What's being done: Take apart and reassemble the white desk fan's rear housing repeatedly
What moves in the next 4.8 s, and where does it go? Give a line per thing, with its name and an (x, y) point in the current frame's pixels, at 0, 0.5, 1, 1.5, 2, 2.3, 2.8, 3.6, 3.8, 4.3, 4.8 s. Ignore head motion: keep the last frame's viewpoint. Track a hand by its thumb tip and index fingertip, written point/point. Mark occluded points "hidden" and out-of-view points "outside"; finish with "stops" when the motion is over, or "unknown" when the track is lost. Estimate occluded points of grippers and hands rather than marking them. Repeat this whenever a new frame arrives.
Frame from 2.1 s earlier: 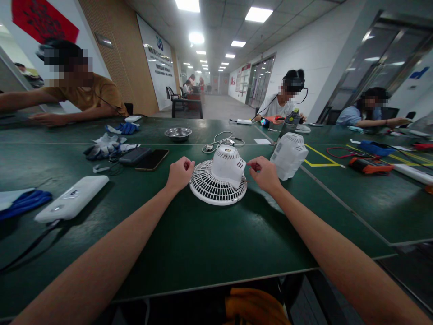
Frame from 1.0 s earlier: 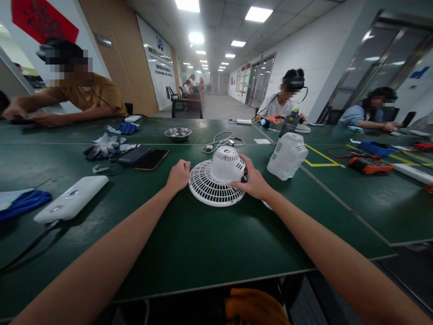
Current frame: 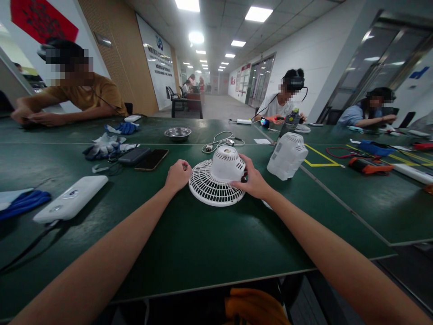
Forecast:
white round fan grille with motor: (216, 184) (216, 184) (216, 184) (216, 181) (219, 167) (219, 172) (219, 173) (214, 170) stops
white vented rear motor housing: (227, 165) (228, 165) (227, 165) (232, 162) (236, 166) (237, 171) (243, 165) (260, 168) stops
left hand: (190, 166)/(189, 166) (191, 166)/(191, 167) (189, 167)/(191, 167) (190, 159)/(192, 172) (205, 164)/(203, 162) (205, 166)/(203, 166) (205, 166)/(203, 167) (201, 166)/(199, 166) stops
right hand: (232, 183)/(239, 154) (232, 183)/(238, 155) (232, 183)/(238, 154) (233, 181)/(244, 150) (242, 165)/(232, 170) (239, 168)/(227, 176) (243, 165)/(245, 156) (287, 156)/(307, 143) (277, 160)/(296, 152) (275, 162)/(293, 156) (273, 162)/(291, 155)

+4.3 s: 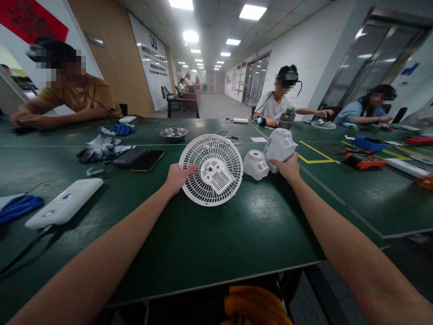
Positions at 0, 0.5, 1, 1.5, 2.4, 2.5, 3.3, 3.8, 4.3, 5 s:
stack of white motor housings: (279, 152) (279, 151) (277, 151) (276, 150) (260, 149) (262, 148) (282, 151) stops
white vented rear motor housing: (282, 142) (281, 142) (279, 141) (278, 142) (264, 134) (266, 133) (290, 136) stops
right hand: (271, 160)/(289, 153) (270, 160)/(287, 153) (275, 155)/(287, 150) (269, 163)/(284, 153) (256, 160)/(271, 151) (259, 158)/(274, 150) (287, 148)/(305, 140) (288, 147)/(304, 138) (287, 148)/(300, 140) (286, 147)/(299, 138)

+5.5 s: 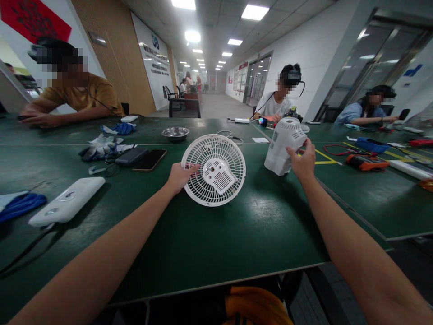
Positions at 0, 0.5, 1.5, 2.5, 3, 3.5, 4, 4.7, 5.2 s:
white vented rear motor housing: (290, 135) (300, 126) (247, 161) (247, 162) (245, 158) stops
right hand: (287, 148)/(302, 137) (293, 143)/(316, 131) (247, 173)/(253, 164) (253, 169)/(253, 170) (239, 178)/(241, 181) (238, 176)/(243, 181) (239, 177)/(241, 180) (233, 174)/(232, 179) (231, 171)/(221, 175)

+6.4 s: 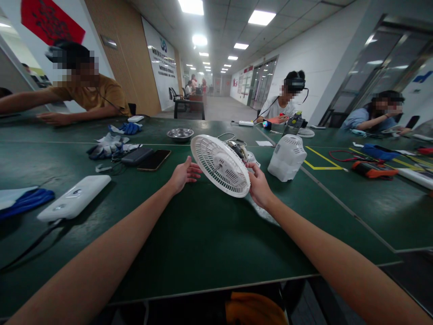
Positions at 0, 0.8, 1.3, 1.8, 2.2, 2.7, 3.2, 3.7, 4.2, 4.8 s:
white round fan grille with motor: (221, 166) (220, 171) (214, 189) (213, 192) (213, 190) (213, 190) (213, 190) (213, 191) stops
white vented rear motor housing: (252, 160) (252, 160) (252, 160) (252, 160) (252, 160) (252, 160) (248, 165) (245, 162) (227, 161) (223, 170)
left hand: (191, 155)/(199, 168) (193, 162)/(201, 168) (198, 169)/(203, 173) (202, 171)/(206, 172) (202, 169)/(205, 172) (201, 169)/(204, 171) (202, 169)/(203, 169) (202, 168)/(202, 169) (202, 167)/(202, 169) (198, 165)/(198, 167)
right hand: (242, 170)/(245, 168) (241, 172)/(246, 167) (232, 191)/(240, 173) (230, 197)/(232, 173) (231, 194)/(233, 173) (252, 172)/(258, 156) (251, 177)/(258, 159) (259, 161)/(254, 165) (239, 176)/(245, 156) (235, 187)/(237, 160)

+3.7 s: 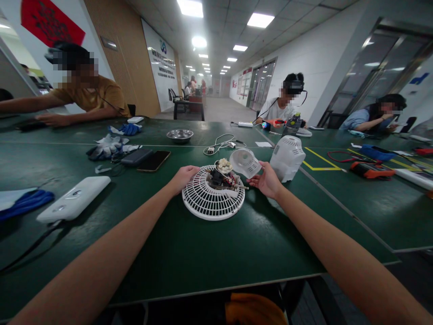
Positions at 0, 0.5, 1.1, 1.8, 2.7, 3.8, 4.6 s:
white vented rear motor housing: (245, 163) (227, 163) (224, 172) (225, 173) (222, 172) (220, 173) (224, 173)
left hand: (201, 169)/(202, 170) (201, 168)/(202, 170) (198, 166)/(198, 168) (215, 189)/(216, 170) (215, 188)/(216, 169) (216, 191)/(215, 166) (215, 186)/(212, 154)
right hand: (258, 162)/(253, 166) (239, 177)/(244, 157) (235, 188)/(237, 161) (230, 190)/(234, 160) (228, 187)/(230, 157) (227, 187)/(229, 157) (234, 186)/(234, 159)

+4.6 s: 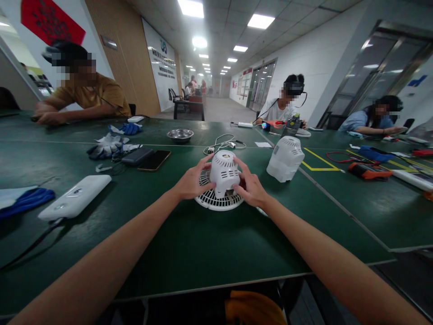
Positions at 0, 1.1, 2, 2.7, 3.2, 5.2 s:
white round fan grille with motor: (219, 188) (219, 188) (220, 187) (220, 187) (220, 187) (224, 175)
left hand: (216, 185)/(213, 154) (219, 201)/(219, 158) (210, 172)/(208, 156) (196, 167)/(195, 175) (197, 167)/(195, 179) (210, 174)/(207, 173)
right hand: (234, 186)/(234, 158) (234, 192)/(230, 161) (246, 178)/(242, 162) (251, 174)/(248, 174) (239, 181)/(245, 155) unknown

